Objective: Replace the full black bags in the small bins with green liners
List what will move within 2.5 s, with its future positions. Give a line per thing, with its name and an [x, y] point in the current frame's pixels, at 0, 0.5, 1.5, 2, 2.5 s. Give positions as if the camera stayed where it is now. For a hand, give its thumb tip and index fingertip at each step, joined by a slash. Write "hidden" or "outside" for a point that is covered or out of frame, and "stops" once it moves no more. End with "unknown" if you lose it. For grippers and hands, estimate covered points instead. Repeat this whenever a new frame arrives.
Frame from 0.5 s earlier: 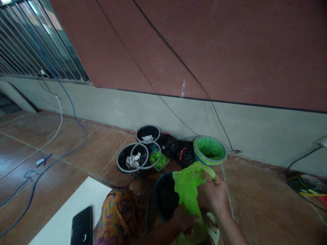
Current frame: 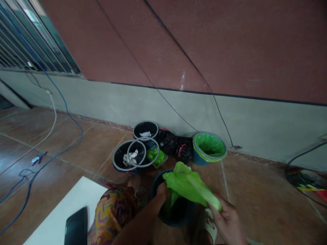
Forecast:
green bin liner: [187, 186] [175, 206] [171, 206] [171, 198] [175, 201]
right hand: [207, 203]/[202, 195] [182, 232]/[173, 228] [180, 191]/[181, 193] [196, 191]/[195, 190] unknown

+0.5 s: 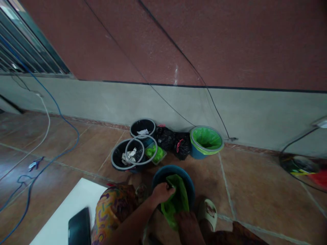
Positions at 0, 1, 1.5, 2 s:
green bin liner: [175, 199] [171, 200] [171, 192] [174, 195]
left hand: [173, 190]/[168, 191] [149, 197]/[152, 195] [143, 186]/[144, 189] [158, 178]/[157, 168]
right hand: [182, 223]/[174, 220] [179, 185]/[181, 187] [195, 183]/[193, 183] unknown

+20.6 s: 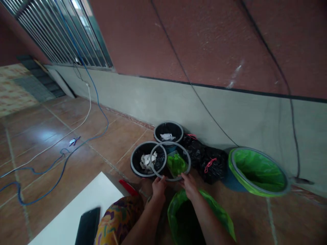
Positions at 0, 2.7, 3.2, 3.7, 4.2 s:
gray plastic bin rim ring: [170, 161] [199, 226] [202, 230] [201, 231] [198, 226]
left hand: [166, 175]/[165, 177] [173, 214]/[174, 209] [185, 205]/[186, 187] [183, 208]/[181, 188] [176, 222]/[167, 206]

